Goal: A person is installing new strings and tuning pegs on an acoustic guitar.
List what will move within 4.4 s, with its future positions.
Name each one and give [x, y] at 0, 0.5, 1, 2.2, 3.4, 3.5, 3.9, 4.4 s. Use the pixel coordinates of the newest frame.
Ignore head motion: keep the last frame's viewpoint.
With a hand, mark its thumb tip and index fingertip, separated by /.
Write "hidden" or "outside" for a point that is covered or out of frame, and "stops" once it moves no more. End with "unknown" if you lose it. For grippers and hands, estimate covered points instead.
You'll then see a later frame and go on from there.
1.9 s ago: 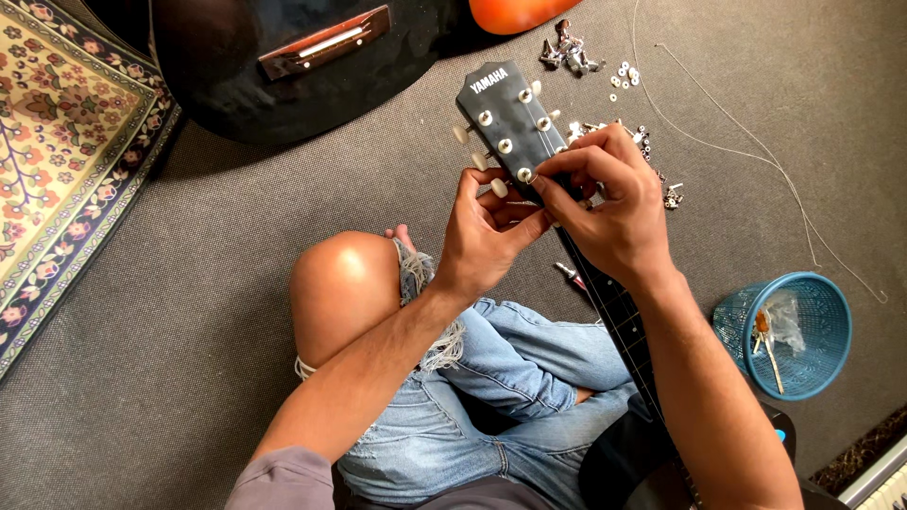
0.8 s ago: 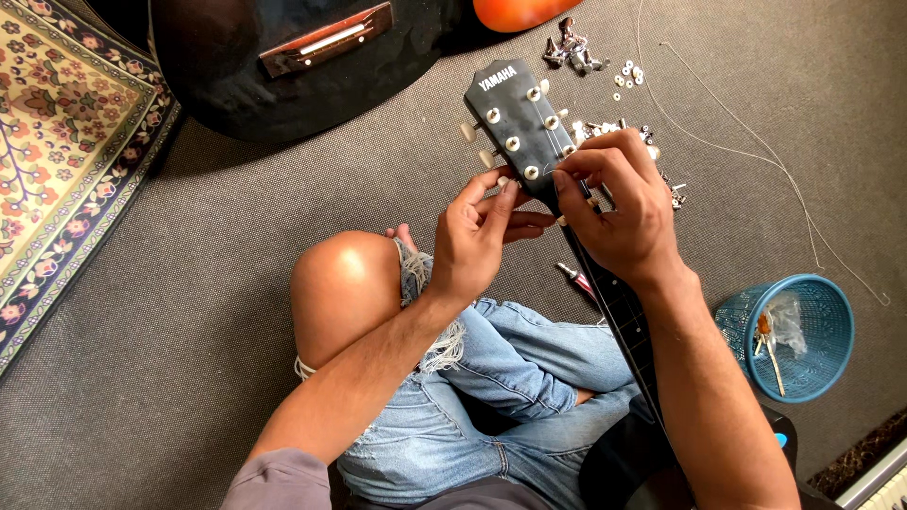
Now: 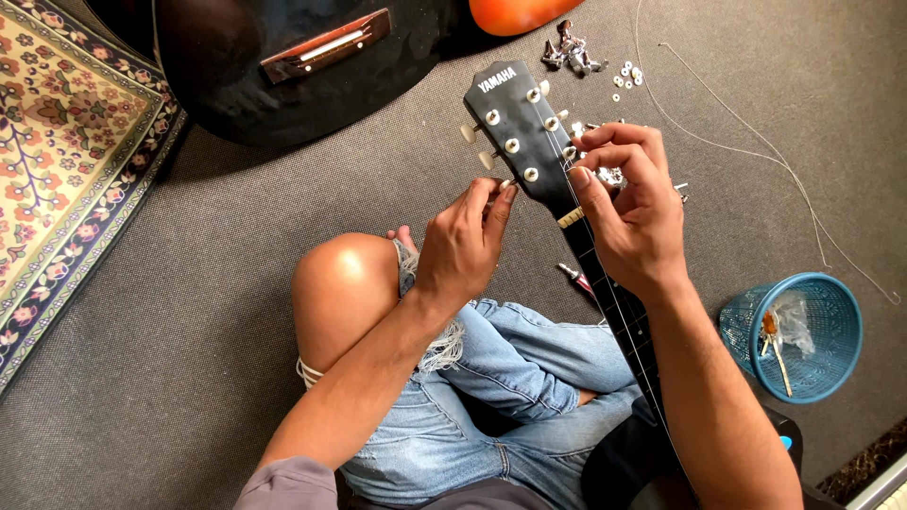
left hand: [513, 195]/[509, 198] [503, 178]/[511, 215] [515, 187]/[513, 212] [503, 169]/[519, 222] [523, 198]/[505, 197] [524, 194]/[505, 202] [500, 167]/[515, 220] [527, 198]/[506, 197]

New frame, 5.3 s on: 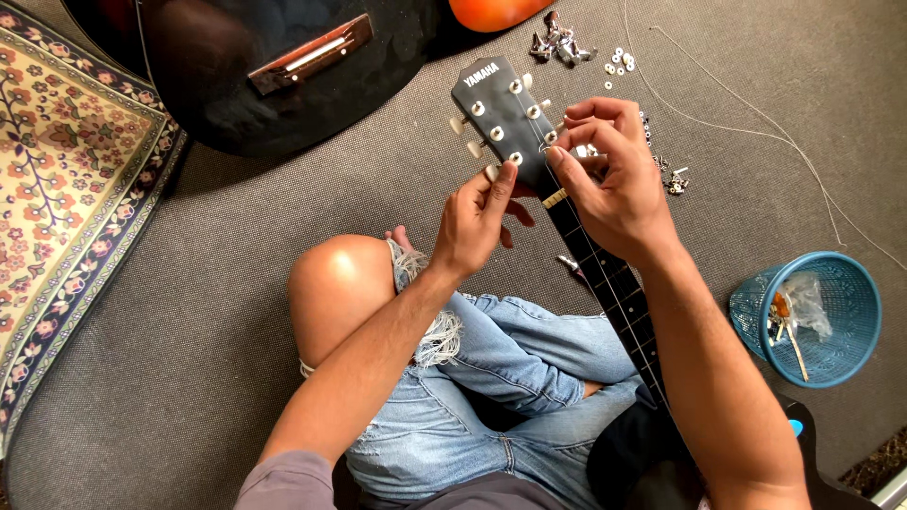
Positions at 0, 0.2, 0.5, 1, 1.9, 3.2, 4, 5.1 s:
right hand: [553, 152]/[560, 152] [547, 157]/[553, 156] [537, 165]/[540, 161] [530, 167]/[537, 166] [529, 160]/[537, 155] [531, 160]/[539, 153] [531, 163]/[536, 158] [527, 175]/[529, 169]

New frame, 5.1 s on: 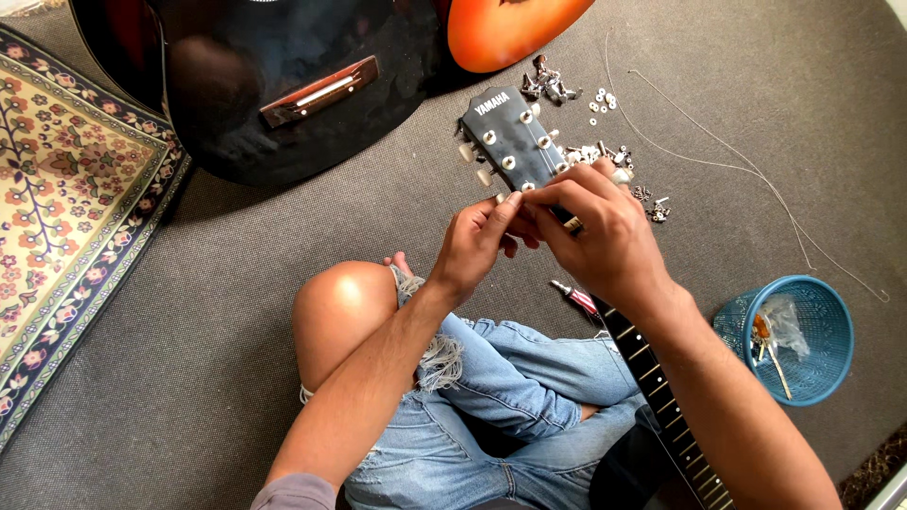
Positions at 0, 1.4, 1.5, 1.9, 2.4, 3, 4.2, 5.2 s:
black Yamaha acoustic guitar: [633, 340] [619, 336] [619, 337] [619, 338] [621, 345] [648, 453] [646, 449] [627, 369]
thin metal guitar string: [631, 347] [537, 199] [538, 199] [537, 197] [537, 197] [530, 200] stops
right hand: [531, 206]/[533, 201] [536, 194]/[540, 186] [536, 194]/[541, 185] [536, 197]/[533, 185] [550, 199]/[534, 195] [552, 202]/[534, 208] [521, 204]/[527, 205] [533, 204]/[537, 204]

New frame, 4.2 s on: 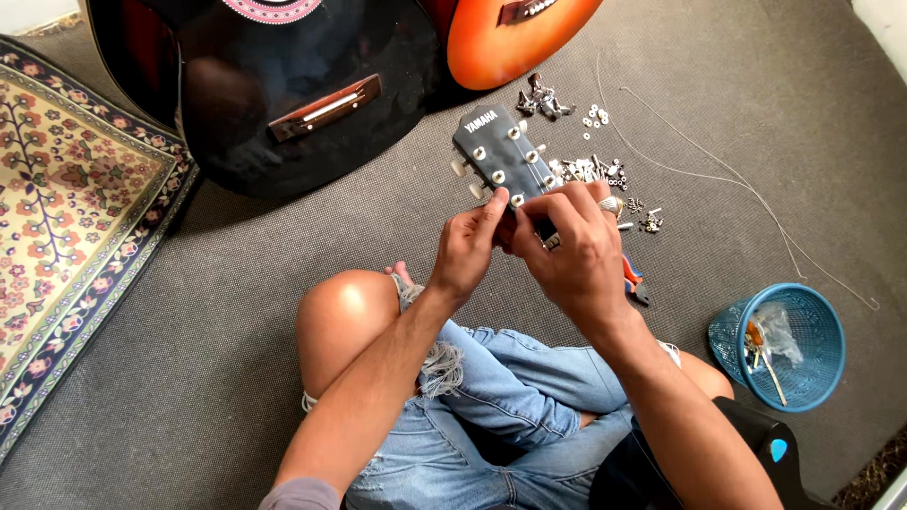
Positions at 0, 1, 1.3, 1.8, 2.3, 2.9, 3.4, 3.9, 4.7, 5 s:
black Yamaha acoustic guitar: [642, 446] [622, 369] [639, 448] [623, 363] [637, 380] [696, 410] [698, 409] [689, 412] [632, 352] [669, 391]
thin metal guitar string: [522, 210] [527, 213] [524, 206] [528, 207] [527, 204] [578, 290] [574, 283] [578, 281] [613, 340] [649, 394]
left hand: [506, 193]/[523, 238] [507, 191]/[530, 236] [505, 191]/[528, 235] [509, 192]/[532, 234] [517, 195]/[523, 238] [522, 201]/[530, 240] [523, 201]/[530, 240] [520, 201]/[530, 238] [538, 213]/[523, 224] [520, 214]/[519, 216]
right hand: [519, 213]/[525, 213] [530, 212]/[534, 212] [525, 205]/[532, 206] [532, 209]/[538, 210] [524, 235]/[529, 204] [583, 296]/[586, 296] [586, 286]/[583, 289] [586, 277]/[587, 281] [612, 335]/[612, 300] [649, 409]/[666, 354]

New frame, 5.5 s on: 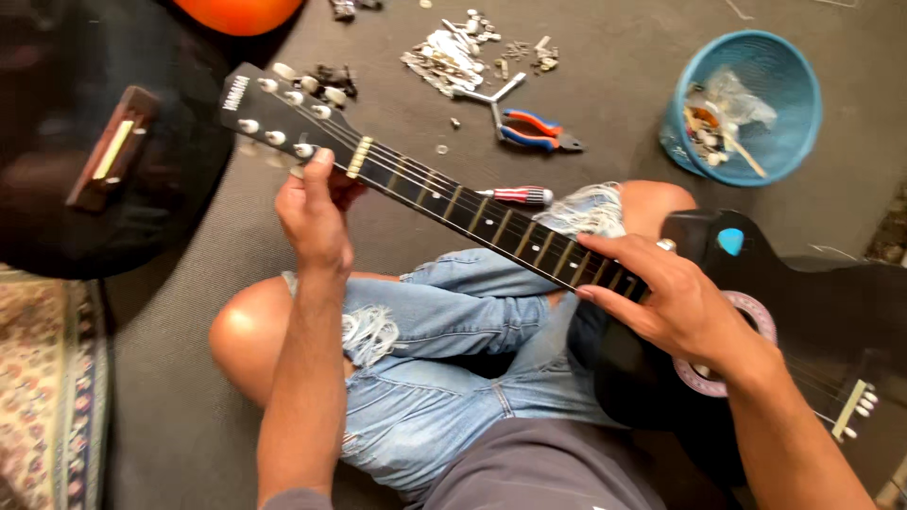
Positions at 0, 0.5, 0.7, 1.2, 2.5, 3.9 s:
black Yamaha acoustic guitar: [595, 272] [568, 266] [574, 267] [562, 259] [562, 268] [535, 262]
thin metal guitar string: [580, 283] [576, 288] [576, 290] [565, 285] [415, 206] [361, 172]
left hand: [325, 155]/[333, 171] [321, 155]/[335, 174] [318, 152]/[330, 169] [329, 149]/[328, 153] [323, 152]/[328, 158] [310, 154]/[319, 171]
right hand: [586, 299]/[582, 240] [590, 298]/[591, 286] [584, 293]/[590, 287] [569, 287]/[574, 285] [416, 206]/[421, 201] [360, 168]/[367, 168]

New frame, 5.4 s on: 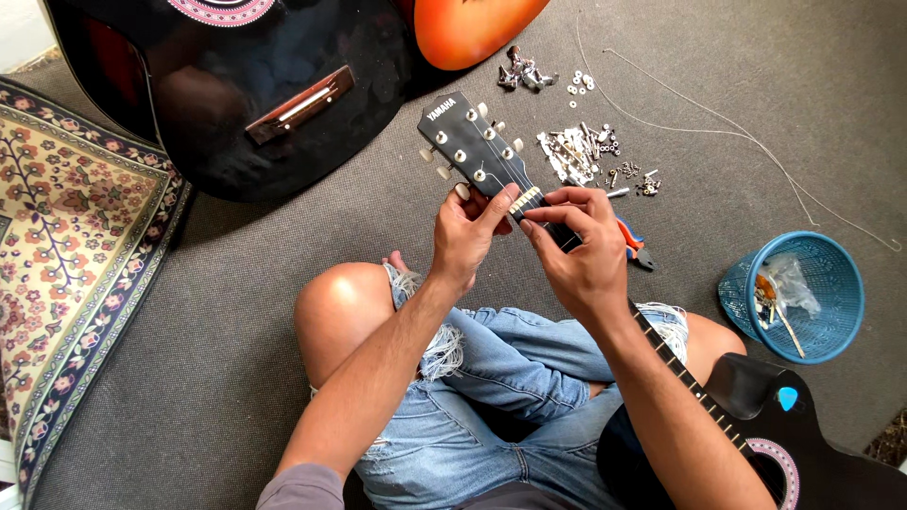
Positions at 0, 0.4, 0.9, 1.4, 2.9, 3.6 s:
black Yamaha acoustic guitar: [656, 346] [658, 345] [655, 377] [651, 368] [711, 399] [720, 399]
thin metal guitar string: [646, 348] [648, 348] [650, 378] [644, 369] [707, 402] [716, 405]
left hand: [515, 185]/[493, 200] [519, 192]/[498, 197] [514, 185]/[497, 194] [512, 196]/[463, 179] [511, 200]/[515, 203] [511, 191]/[516, 199]
right hand: [525, 221]/[528, 210] [530, 221]/[527, 210] [573, 276]/[583, 228] [565, 267]/[575, 257] [564, 271]/[575, 255] [570, 270]/[579, 251]

